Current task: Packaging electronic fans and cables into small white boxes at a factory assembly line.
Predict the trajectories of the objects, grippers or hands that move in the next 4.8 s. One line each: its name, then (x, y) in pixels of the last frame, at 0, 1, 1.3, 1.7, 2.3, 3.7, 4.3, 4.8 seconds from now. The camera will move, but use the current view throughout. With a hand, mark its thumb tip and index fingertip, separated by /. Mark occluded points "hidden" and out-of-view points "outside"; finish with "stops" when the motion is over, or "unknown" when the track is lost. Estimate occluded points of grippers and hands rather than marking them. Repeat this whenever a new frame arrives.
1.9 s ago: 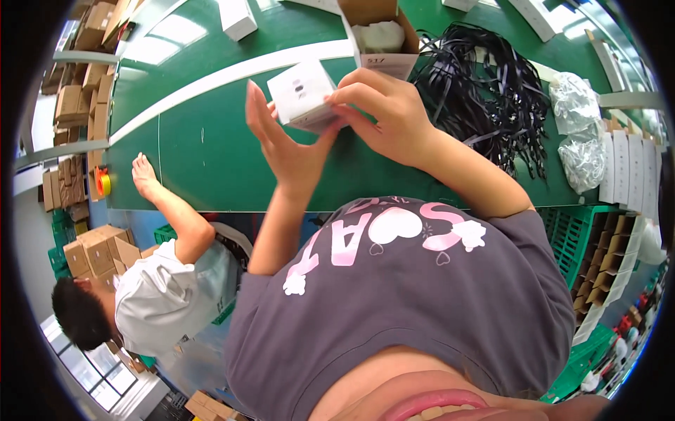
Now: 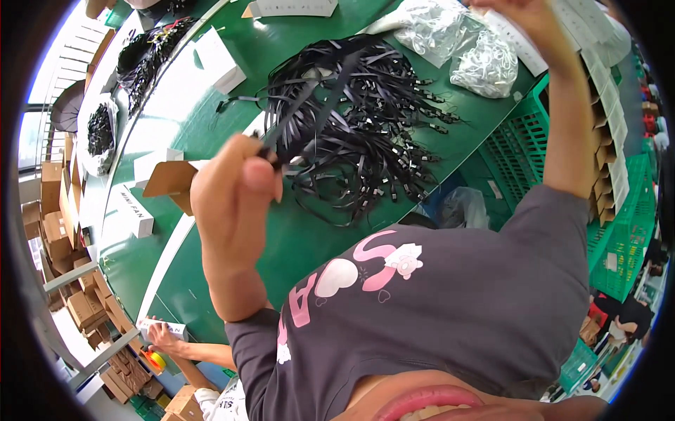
white mini fan box: (179, 184) (179, 184) (179, 184) (179, 184) (179, 184) (179, 184) (179, 184) (224, 211)
black lanyard: (276, 142) (315, 204) (324, 219) (308, 216) (301, 228) hidden (183, 153) (217, 170)
coiled white USB cable: hidden hidden hidden (475, 31) (481, 26) hidden (173, 171) (217, 169)
left hand: (274, 155)/(276, 178) (333, 236)/(333, 220) (318, 239)/(324, 225) (304, 225)/(307, 218) (295, 216)/(296, 201) (335, 231)/(318, 232) (164, 164)/(158, 158) (208, 160)/(205, 156)
right hand: (490, 5)/outside (350, 67)/(339, 54) (483, 37)/(482, 33) (478, 32)/(473, 33) (482, 25)/(476, 23) (350, 229)/(354, 218) (182, 166)/(176, 161) (227, 159)/(216, 156)

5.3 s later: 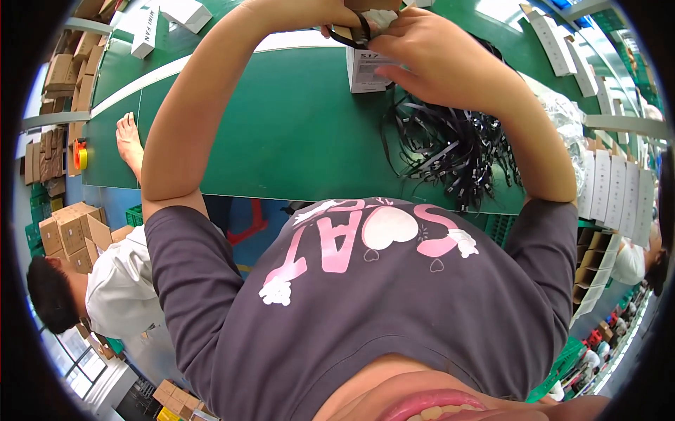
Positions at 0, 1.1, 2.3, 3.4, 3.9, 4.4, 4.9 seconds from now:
white mini fan box: (370, 55) (350, 38) (359, 48) (218, 141) (142, 122) stops
black lanyard: hidden hidden hidden (362, 9) (616, 102) (578, 80) (491, 50)
left hand: (358, 29)/(349, 30) (346, 78)/(342, 23) (360, 80)/(356, 46) (231, 154)/(214, 127) (202, 78)/(178, 62) outside (472, 36)/(474, 50)
right hand: (393, 56)/(386, 44) (364, 74)/(361, 62) (387, 72)/(383, 44) (448, 15)/(443, 12) unknown

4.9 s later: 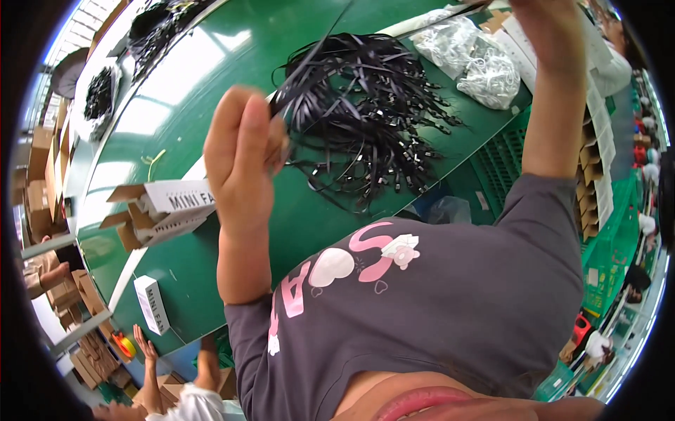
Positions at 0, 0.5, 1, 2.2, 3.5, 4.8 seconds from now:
white mini fan box: (160, 226) (160, 226) (160, 226) (160, 226) (201, 224) (200, 244)
black lanyard: (285, 93) (252, 189) (244, 172) (232, 257) hidden hidden
coiled white USB cable: hidden (470, 57) (445, 18) (235, 272) hidden hidden
left hand: (254, 110)/(270, 112) (210, 217)/(212, 235) (243, 186)/(235, 161) (220, 246)/(235, 242) (168, 239)/(169, 232) (202, 261)/(179, 249)
right hand: outside (473, 58)/(480, 62) (451, 45)/(446, 36) (232, 258)/(228, 261) (192, 238)/(177, 247) (210, 241)/(180, 243)

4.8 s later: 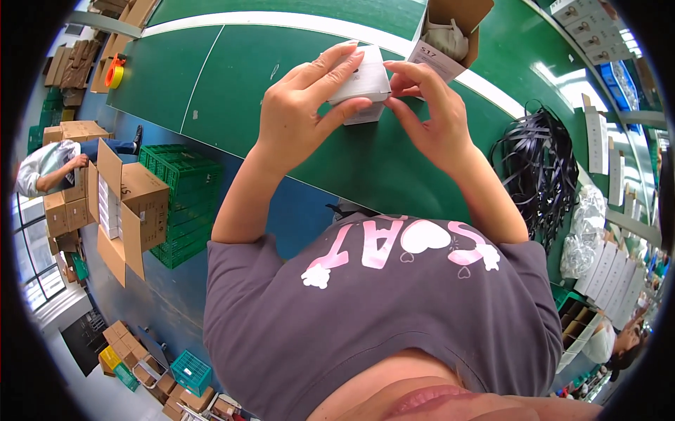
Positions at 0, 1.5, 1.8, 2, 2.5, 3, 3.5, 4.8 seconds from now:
white mini fan box: (359, 84) (241, 40) stops
black lanyard: hidden (654, 169) (625, 158) (589, 147) (517, 183) (544, 143) (522, 194) (445, 52)
coiled white USB cable: hidden hidden hidden hidden (579, 218) (590, 187) (503, 205) (449, 32)
left hand: (360, 98)/(360, 64) (458, 86)/outside unknown

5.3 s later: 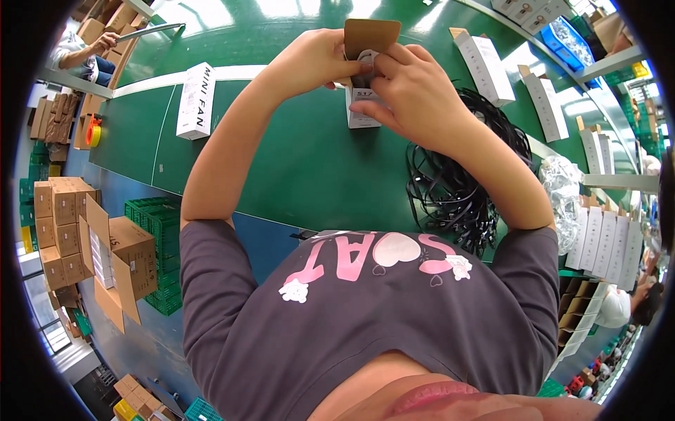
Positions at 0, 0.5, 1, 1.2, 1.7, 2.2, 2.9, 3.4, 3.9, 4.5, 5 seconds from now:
white mini fan box: (365, 84) (370, 87) (373, 89) (374, 92) (375, 91) (237, 88) (209, 106) stops
white mini fan box: (486, 68) (486, 68) (486, 68) (486, 68) (486, 68) (486, 68) (480, 47) (459, 45) (369, 9) (290, 80) (330, 79)
white mini fan box: (545, 106) (545, 106) (545, 106) (545, 106) (545, 106) (545, 106) (545, 106) (545, 106) (444, 18) (355, 77) (355, 77)
white mini fan box: (591, 148) (591, 148) (591, 148) (591, 148) (591, 148) (591, 148) (584, 153) (510, 69) (449, 29) (400, 78) (400, 78)
black lanyard: hidden hidden hidden hidden hidden hidden hidden hidden hidden (460, 98) (600, 128)
left hand: (366, 71)/(357, 67) (364, 72)/(361, 50) (378, 90)/(371, 69) (376, 95)/(375, 68) (375, 106)/(374, 55) (239, 104)/(218, 75) (417, 63)/(410, 42) (426, 57)/(419, 38) (356, 60)/(309, 26) (323, 122)/(276, 96) (421, 110)/(325, 10)
right hand: (374, 95)/(375, 82) (390, 104)/(391, 83) (395, 102)/(397, 66) (395, 104)/(396, 67) (396, 104)/(393, 76) (467, 77)/(480, 62) (569, 128)/(580, 120) (502, 58)/(507, 63) (412, 54)/(431, 27) (463, 81)/(454, 69) unknown

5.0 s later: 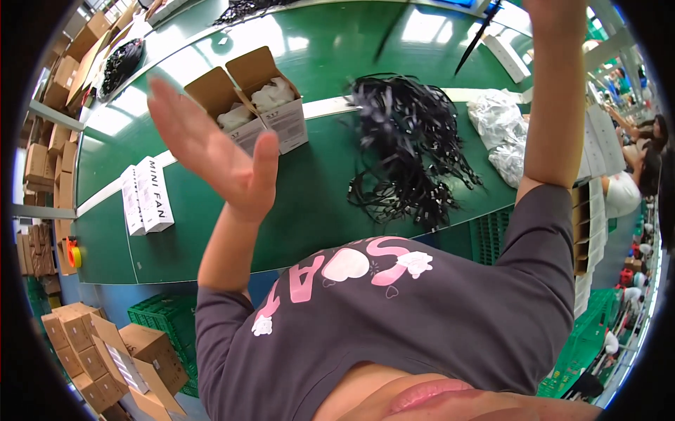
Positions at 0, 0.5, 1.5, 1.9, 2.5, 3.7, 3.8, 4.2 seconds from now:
black lanyard: (480, 34) (411, 100) (310, 163) (232, 141) (304, 125) (303, 198) (287, 185) (204, 117)
coiled white USB cable: hidden hidden hidden hidden (468, 87) (302, 226) (279, 204) (194, 129)
left hand: (270, 126)/(155, 104) (378, 120)/(379, 126) (288, 191)/(292, 163) (220, 163)/(214, 123) (283, 132)/(280, 101) (293, 189)/(289, 191) (283, 187)/(288, 188) (183, 127)/(169, 110)

